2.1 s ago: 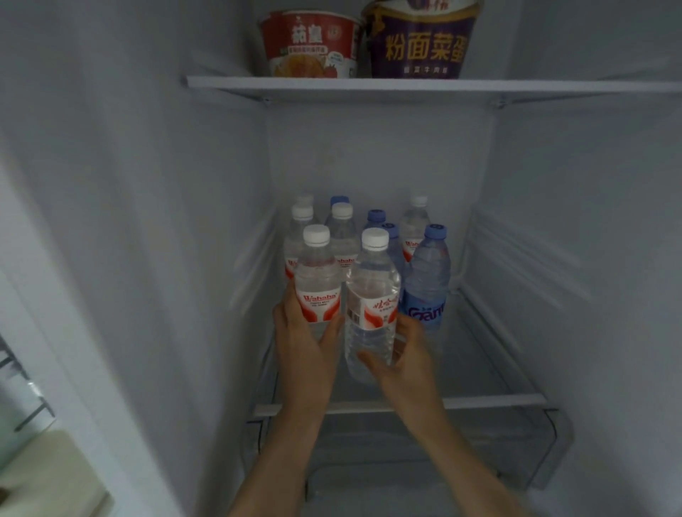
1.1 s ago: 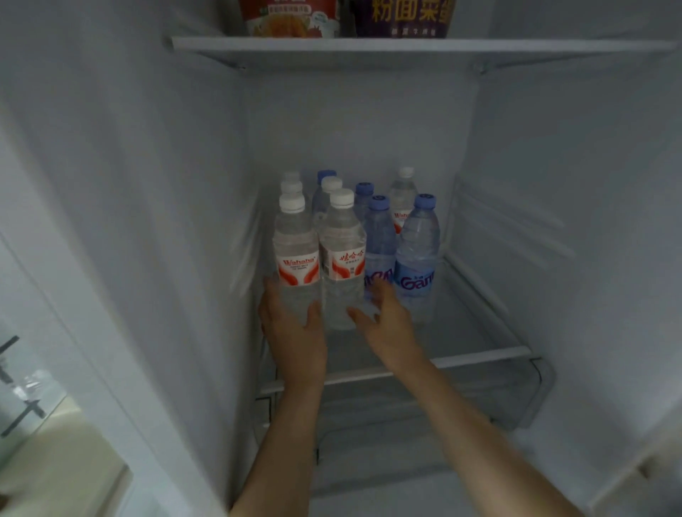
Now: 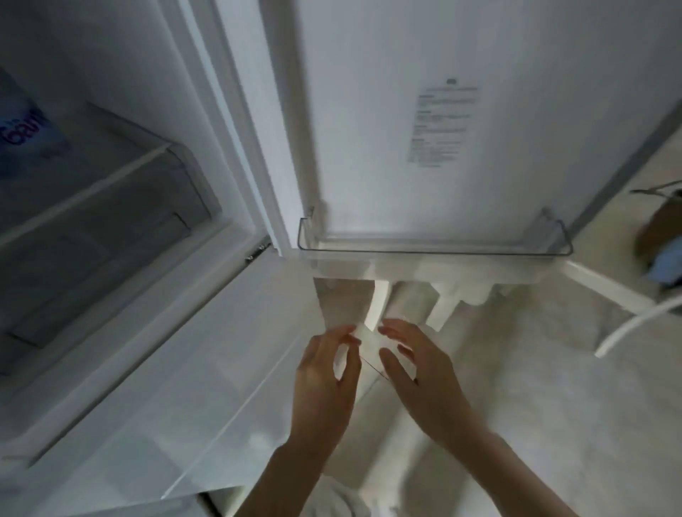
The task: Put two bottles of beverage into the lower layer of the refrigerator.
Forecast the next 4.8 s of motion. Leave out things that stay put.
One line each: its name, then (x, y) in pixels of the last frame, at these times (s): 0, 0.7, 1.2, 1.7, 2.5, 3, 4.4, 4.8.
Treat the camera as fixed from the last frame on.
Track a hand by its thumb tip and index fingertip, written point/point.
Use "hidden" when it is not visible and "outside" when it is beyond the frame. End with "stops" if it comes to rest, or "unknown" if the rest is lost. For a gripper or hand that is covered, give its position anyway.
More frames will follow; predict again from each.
left hand: (355, 348)/(359, 330) (606, 427)/(612, 417) (647, 303)/(647, 303) (649, 224)/(643, 227) (533, 159)/(530, 158) (475, 104)/(470, 106) (395, 101)/(378, 95) (396, 112)/(377, 101)
right hand: (380, 349)/(379, 323) outside/(680, 435) outside outside (579, 136)/(570, 133) (510, 90)/(500, 88) (418, 99)/(399, 87) (413, 85)/(408, 87)

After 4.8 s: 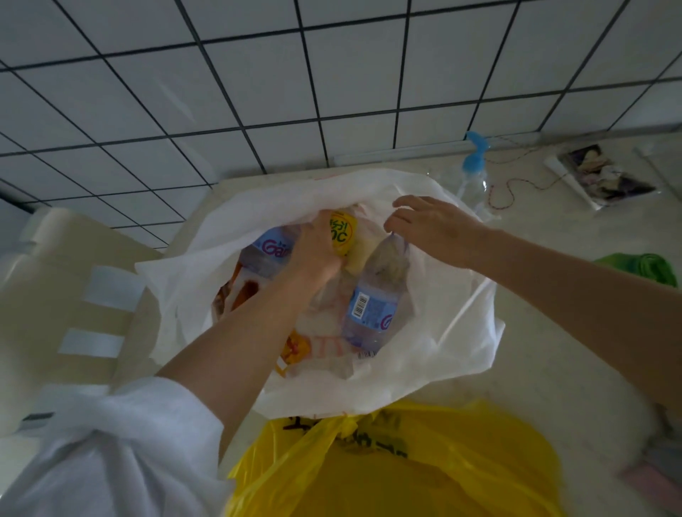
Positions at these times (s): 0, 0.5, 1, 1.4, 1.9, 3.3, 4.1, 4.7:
yellow-capped drink bottle with yellow label: (340, 240) (313, 286) (295, 303) (243, 313) outside hidden hidden outside
blue-capped Ganten water bottle: (376, 297) (366, 314) (347, 322) (338, 329) outside hidden hidden outside
left hand: (342, 259)/(326, 212) (327, 312)/(299, 269) (316, 330)/(281, 291) (284, 353)/(214, 293) outside unknown
right hand: (416, 230)/(396, 228) (381, 313)/(382, 282) (332, 341)/(340, 304) (328, 343)/(337, 304) outside unknown

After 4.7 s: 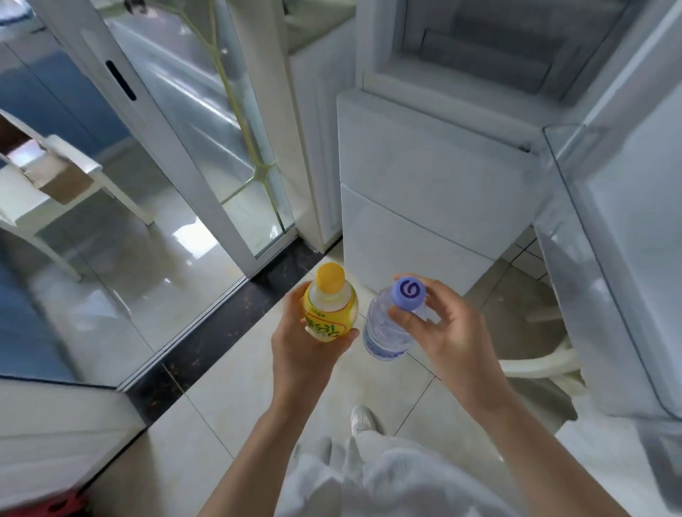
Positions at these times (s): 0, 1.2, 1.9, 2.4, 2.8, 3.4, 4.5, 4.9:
yellow-capped drink bottle with yellow label: (330, 308) outside outside outside outside outside stops
blue-capped Ganten water bottle: (393, 320) outside outside outside outside outside outside outside
left hand: (360, 336)/(322, 289) (434, 2)/outside outside outside outside outside outside (443, 155)/(457, 153)
right hand: (389, 312)/(393, 284) outside outside outside outside outside (515, 0)/outside (454, 169)/(471, 168)

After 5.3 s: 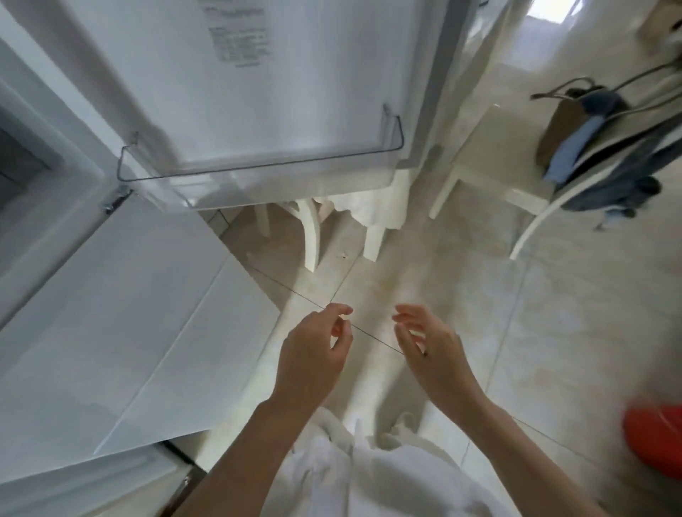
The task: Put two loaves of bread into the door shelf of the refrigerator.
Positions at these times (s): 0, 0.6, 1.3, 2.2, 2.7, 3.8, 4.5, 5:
wrapped round bread with blue print: hidden hidden hidden (296, 7) (296, 7) hidden hidden outside
wrapped pale round bread: hidden hidden hidden (311, 2) (311, 2) (287, 16) outside outside
left hand: (346, 322)/(351, 311) (522, 302)/(526, 295) (508, 146)/(509, 143) (460, 50)/(453, 48) (388, 14)/(382, 13) (280, 32)/(267, 9) (294, 38)/(282, 30) outside
right hand: (397, 325)/(395, 308) (571, 318)/(566, 306) (556, 146)/(551, 142) (482, 33)/(472, 27) outside (296, 14)/(281, 2) (311, 32)/(294, 21) outside

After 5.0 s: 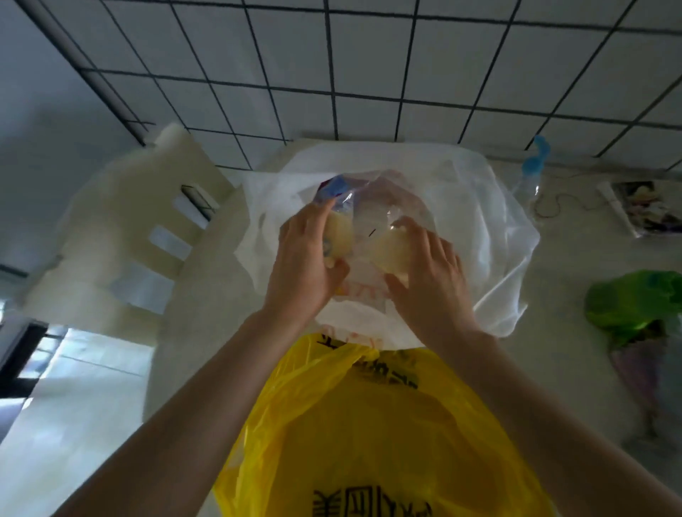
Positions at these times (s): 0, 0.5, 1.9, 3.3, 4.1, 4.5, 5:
wrapped round bread with blue print: (337, 235) (160, 443) outside outside hidden hidden hidden
wrapped pale round bread: (391, 249) (268, 410) outside outside hidden hidden hidden
left hand: (346, 262)/(334, 197) (195, 472)/(134, 399) outside outside unknown
right hand: (386, 277)/(404, 221) (241, 454)/(254, 384) outside outside unknown

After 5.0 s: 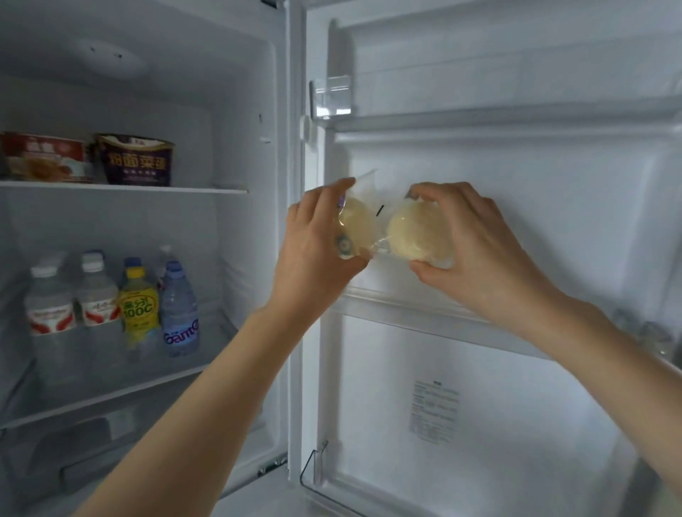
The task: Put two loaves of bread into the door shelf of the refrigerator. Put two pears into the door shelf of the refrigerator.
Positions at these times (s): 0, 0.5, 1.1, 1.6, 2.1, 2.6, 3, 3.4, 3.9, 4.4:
wrapped round bread with blue print: (356, 224) (370, 257) (368, 279) (360, 282) (360, 282) hidden hidden hidden hidden hidden
wrapped pale round bread: (418, 231) (434, 267) (436, 293) (431, 290) (431, 290) hidden hidden hidden hidden hidden
left hand: (373, 254)/(351, 182) (394, 283)/(377, 221) (367, 267)/(377, 242) (401, 334)/(408, 300) outside outside outside outside (660, 499)/(660, 494) (603, 424)/(596, 420)
right hand: (416, 268)/(412, 197) (424, 299)/(413, 230) (420, 281)/(413, 248) (468, 348)/(460, 307) outside outside outside outside outside (618, 412)/(605, 403)

